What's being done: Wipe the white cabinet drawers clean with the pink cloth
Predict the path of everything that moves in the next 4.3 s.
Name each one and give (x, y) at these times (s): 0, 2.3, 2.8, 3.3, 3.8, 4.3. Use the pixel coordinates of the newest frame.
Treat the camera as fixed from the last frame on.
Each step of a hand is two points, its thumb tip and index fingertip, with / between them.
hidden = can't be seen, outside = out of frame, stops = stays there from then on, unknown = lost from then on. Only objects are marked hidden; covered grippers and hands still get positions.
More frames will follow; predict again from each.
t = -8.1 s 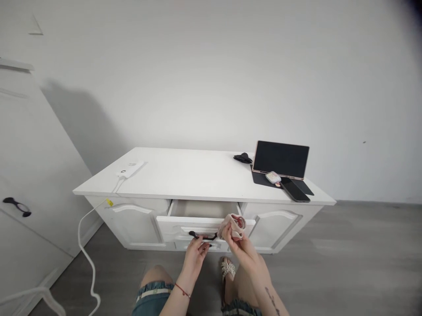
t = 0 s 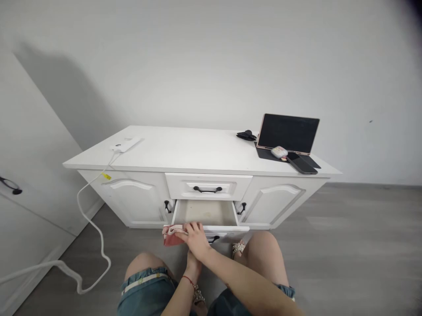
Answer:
pink patterned cloth: (173, 234) hidden (258, 216) (246, 217) (221, 249) (212, 259)
white drawer with black handle: (207, 235) (205, 228) (205, 213) (206, 206) stops
left hand: (198, 236)/(197, 234) (204, 233)/(201, 232) (203, 217)/(200, 218) (205, 208)/(202, 210) (218, 250)/(209, 239) (206, 263)/(196, 251)

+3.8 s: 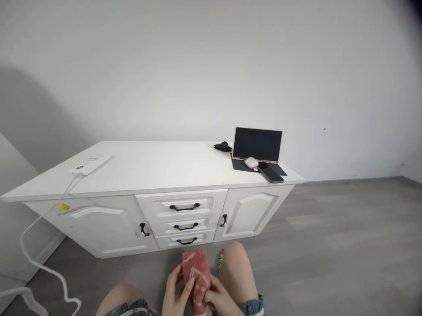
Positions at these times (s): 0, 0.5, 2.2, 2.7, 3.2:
pink patterned cloth: (196, 276) (182, 296) hidden hidden (181, 263)
left hand: (193, 278)/(185, 265) (174, 302)/(165, 288) unknown
right hand: (202, 300)/(196, 287) outside/(194, 272) unknown

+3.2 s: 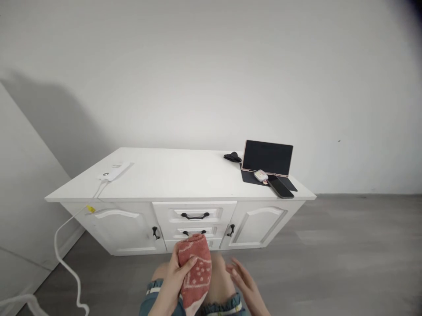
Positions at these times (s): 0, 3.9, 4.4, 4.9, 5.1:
pink patterned cloth: (195, 270) hidden (206, 234) (218, 221) (239, 231)
white drawer with black handle: (194, 212) (196, 263) (198, 261) (197, 257) (197, 250)
left hand: (195, 254)/(188, 239) (190, 267)/(187, 270) (189, 266)/(188, 270) (190, 263)/(189, 266) (191, 257)/(189, 260)

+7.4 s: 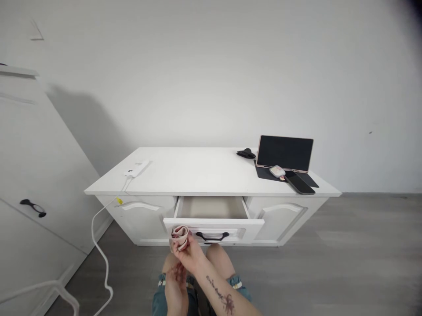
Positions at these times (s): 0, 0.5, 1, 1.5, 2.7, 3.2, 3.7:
pink patterned cloth: hidden (227, 229) (273, 229) (261, 248) outside (229, 283) (223, 239)
white drawer with black handle: (213, 231) (212, 227) (212, 222) (211, 205) stops
left hand: (178, 267)/(177, 264) (209, 237)/(207, 232) (208, 228)/(207, 228) (208, 207)/(207, 209) (221, 304)/(216, 288) (216, 270)/(211, 266) (204, 226)/(203, 225)

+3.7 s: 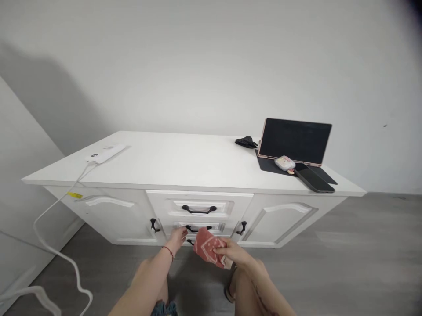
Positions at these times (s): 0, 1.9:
pink patterned cloth: (211, 248) (177, 244)
white drawer with black handle: (198, 226) (192, 297)
left hand: (190, 228)/(188, 227) (191, 307)/(189, 303)
right hand: (214, 251)/(211, 245) (186, 260)/(180, 247)

